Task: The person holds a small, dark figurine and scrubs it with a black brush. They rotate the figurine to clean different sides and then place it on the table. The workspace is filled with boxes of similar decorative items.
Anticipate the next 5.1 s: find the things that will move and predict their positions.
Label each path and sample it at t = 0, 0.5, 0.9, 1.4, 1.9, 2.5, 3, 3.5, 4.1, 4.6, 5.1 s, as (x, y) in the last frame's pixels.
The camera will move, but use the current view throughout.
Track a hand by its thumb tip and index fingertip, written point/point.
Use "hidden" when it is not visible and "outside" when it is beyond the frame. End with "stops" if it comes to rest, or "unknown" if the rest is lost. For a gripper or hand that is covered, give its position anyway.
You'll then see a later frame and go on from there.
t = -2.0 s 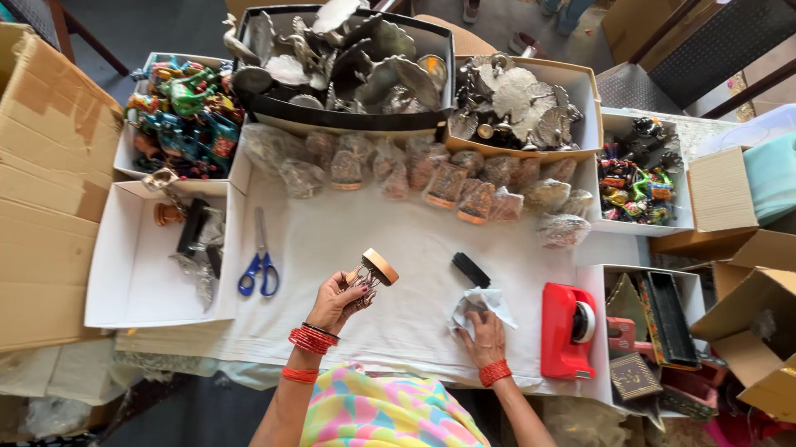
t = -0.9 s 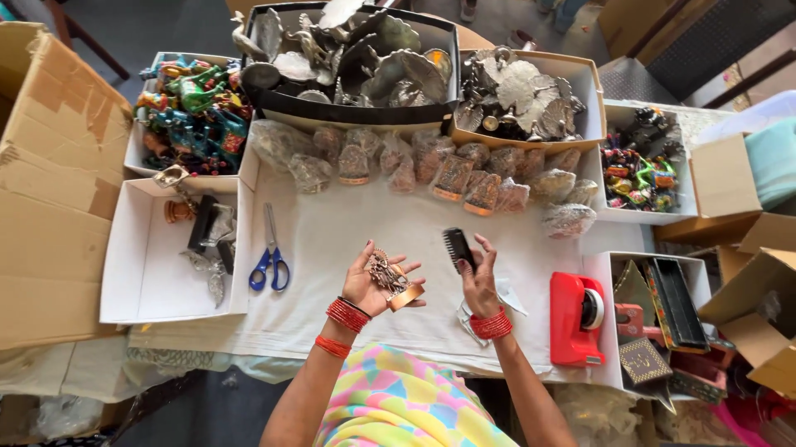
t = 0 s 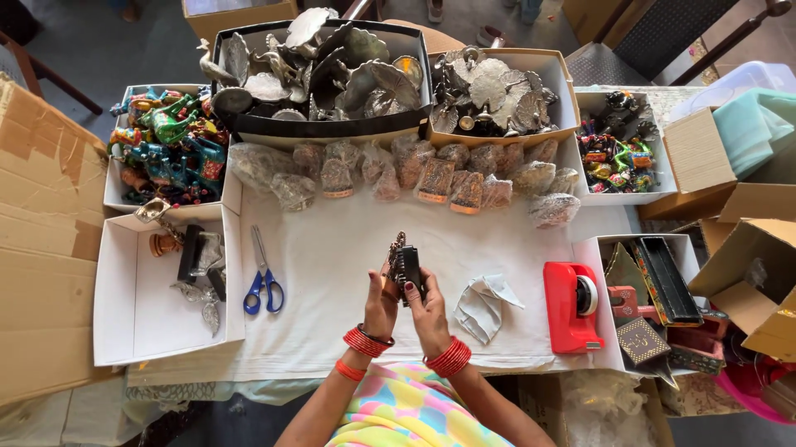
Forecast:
dark figurine with copper base: (396, 261) (398, 268) (404, 268) (397, 258) (396, 237) (425, 230) (422, 226) (421, 231) (395, 241) (392, 245) (390, 244)
black brush: (410, 269) (406, 282) (390, 275) (393, 274) (390, 271) (393, 234) (385, 229) (392, 227) (410, 263) (394, 265) (389, 269)
left hand: (371, 267)/(400, 249) (355, 259)/(400, 247) (366, 257)/(406, 244) (359, 245)/(400, 239) (355, 227)/(396, 220) (373, 225)/(406, 221) (369, 229)/(395, 217) (378, 233)/(405, 222) (361, 233)/(397, 219) (356, 235)/(389, 221) (352, 237)/(388, 222)
right hand: (407, 283)/(408, 267) (414, 307)/(415, 279) (410, 300)/(401, 271) (408, 298)/(404, 269) (406, 294)/(399, 266) (410, 255)/(405, 224) (399, 249)/(396, 218) (400, 246)/(400, 218) (411, 283)/(401, 260) (406, 287)/(399, 261) (408, 291)/(397, 261)

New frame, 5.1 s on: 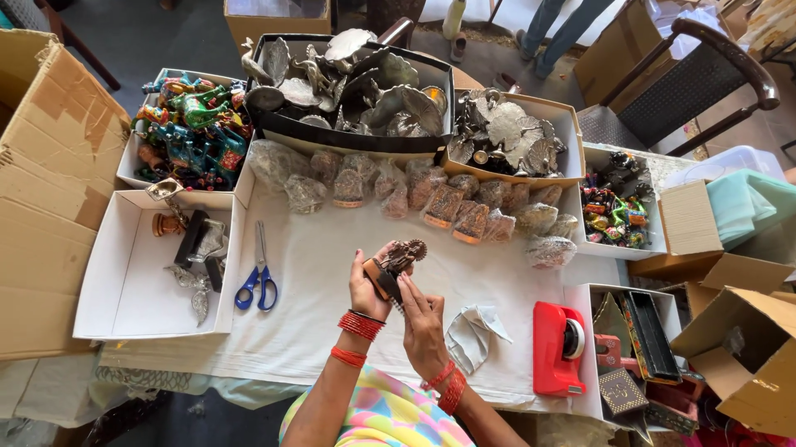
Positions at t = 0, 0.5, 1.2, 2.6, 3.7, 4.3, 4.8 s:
dark figurine with copper base: (393, 263) (392, 261) (425, 266) (399, 279) stops
black brush: (391, 287) (391, 296) (393, 264) (412, 256) (404, 276) stops
left hand: (358, 251)/(394, 242) (352, 249)/(392, 241) (380, 254)/(413, 250) (379, 261)/(409, 252) (375, 264)/(404, 256) stops
right hand: (407, 311)/(402, 280) (407, 316)/(405, 287) (406, 284)/(405, 254) (422, 276)/(421, 249) (416, 295)/(413, 273) (411, 306)/(409, 283) (415, 303)/(411, 280)

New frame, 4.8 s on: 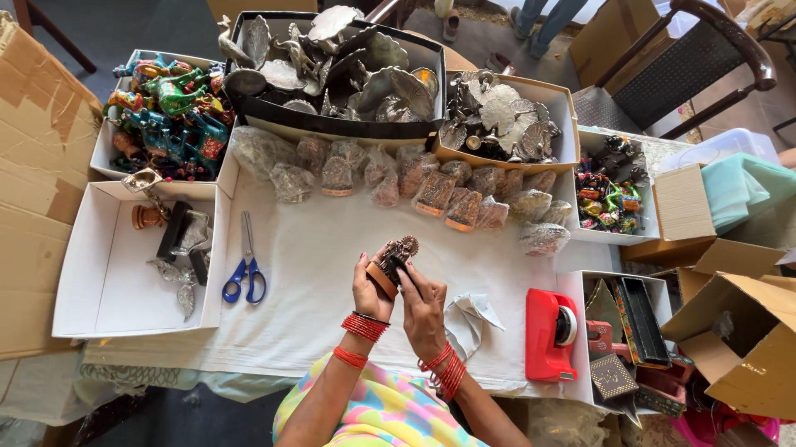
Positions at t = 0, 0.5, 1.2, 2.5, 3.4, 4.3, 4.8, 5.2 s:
dark figurine with copper base: (389, 263) (377, 257) (387, 265) (372, 262) (373, 262) (379, 262) stops
black brush: (393, 269) (387, 273) (400, 241) (380, 260) (378, 264) (385, 261) (379, 269) (384, 256)
left hand: (364, 254)/(391, 243) (350, 251)/(377, 236) (359, 255)/(387, 242) (343, 253)/(371, 237) (347, 256)/(371, 241) (352, 255)/(379, 240) stops
right hand: (406, 293)/(401, 270) (395, 293)/(392, 272) (410, 259)/(408, 234) (392, 287)/(387, 267) (392, 288)/(384, 266) (398, 283)/(389, 264) (398, 293)/(385, 271) (400, 283)/(389, 262)

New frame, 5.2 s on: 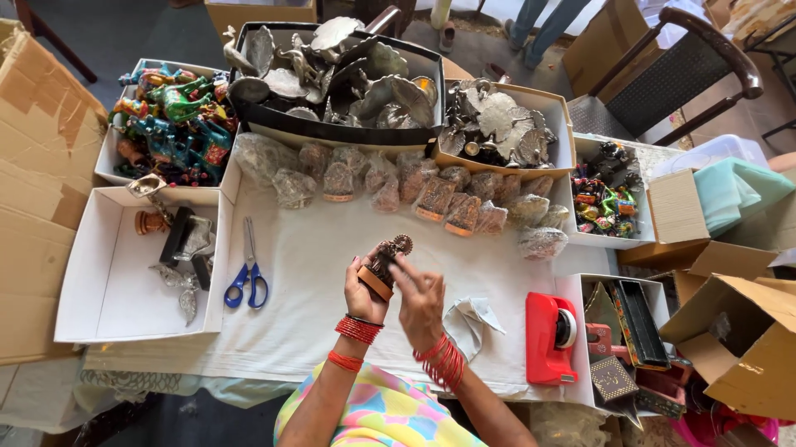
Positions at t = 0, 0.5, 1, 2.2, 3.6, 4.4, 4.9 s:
black brush: (388, 260) (389, 261) (395, 260) (400, 254) (386, 267) (405, 244) (399, 248)
right hand: (403, 287)/(393, 266) (403, 287)/(396, 264) (408, 284)/(405, 259) (413, 280)/(410, 255) (399, 292)/(395, 269) (416, 269)/(414, 244) (410, 273)/(408, 248)

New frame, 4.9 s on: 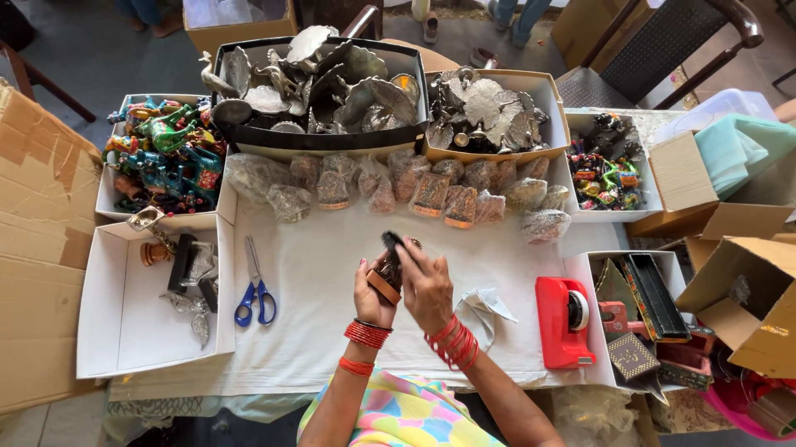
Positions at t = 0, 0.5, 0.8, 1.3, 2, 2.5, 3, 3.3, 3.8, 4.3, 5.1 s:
dark figurine with copper base: (388, 274) (386, 274) (384, 274) (388, 276) (384, 268) (381, 270) (382, 271) (388, 275) (389, 268) (388, 265) (391, 243)
left hand: (363, 261)/(389, 250) (361, 259)/(390, 248) (355, 262)/(383, 247) (359, 261)/(385, 249) (356, 257)/(384, 243) (354, 259)/(382, 245) (356, 260)/(384, 245) (362, 260)/(386, 251) (360, 257)/(387, 243) (358, 256)/(385, 241) (364, 233)/(391, 223)

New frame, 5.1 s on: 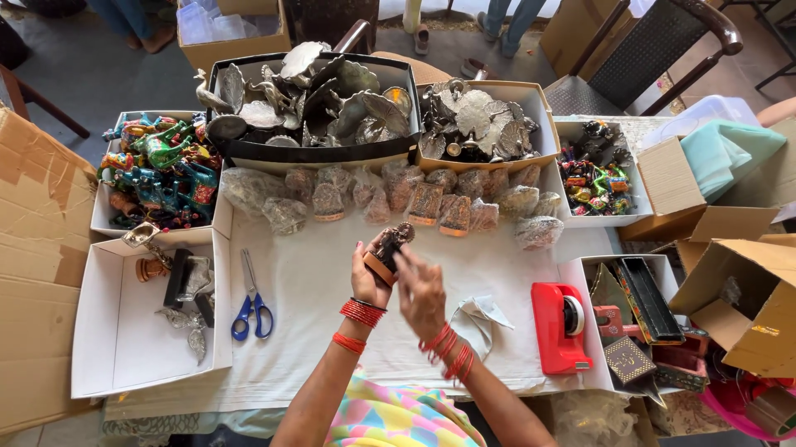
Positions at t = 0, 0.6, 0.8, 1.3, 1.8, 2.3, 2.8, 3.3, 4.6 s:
dark figurine with copper base: (387, 253) (388, 257) (394, 257) (396, 260) (394, 262) stops
black brush: (393, 255) (401, 239) (416, 218) (415, 223) (414, 228) (412, 227) (406, 237) (405, 240) (402, 244)
right hand: (404, 274)/(400, 251) (413, 260)/(410, 239) (424, 240)/(424, 218) (423, 246)/(424, 223) (420, 249)/(419, 226) (419, 248)/(420, 225) (416, 258)/(413, 235) (415, 263)/(415, 240) (413, 266)/(413, 245)

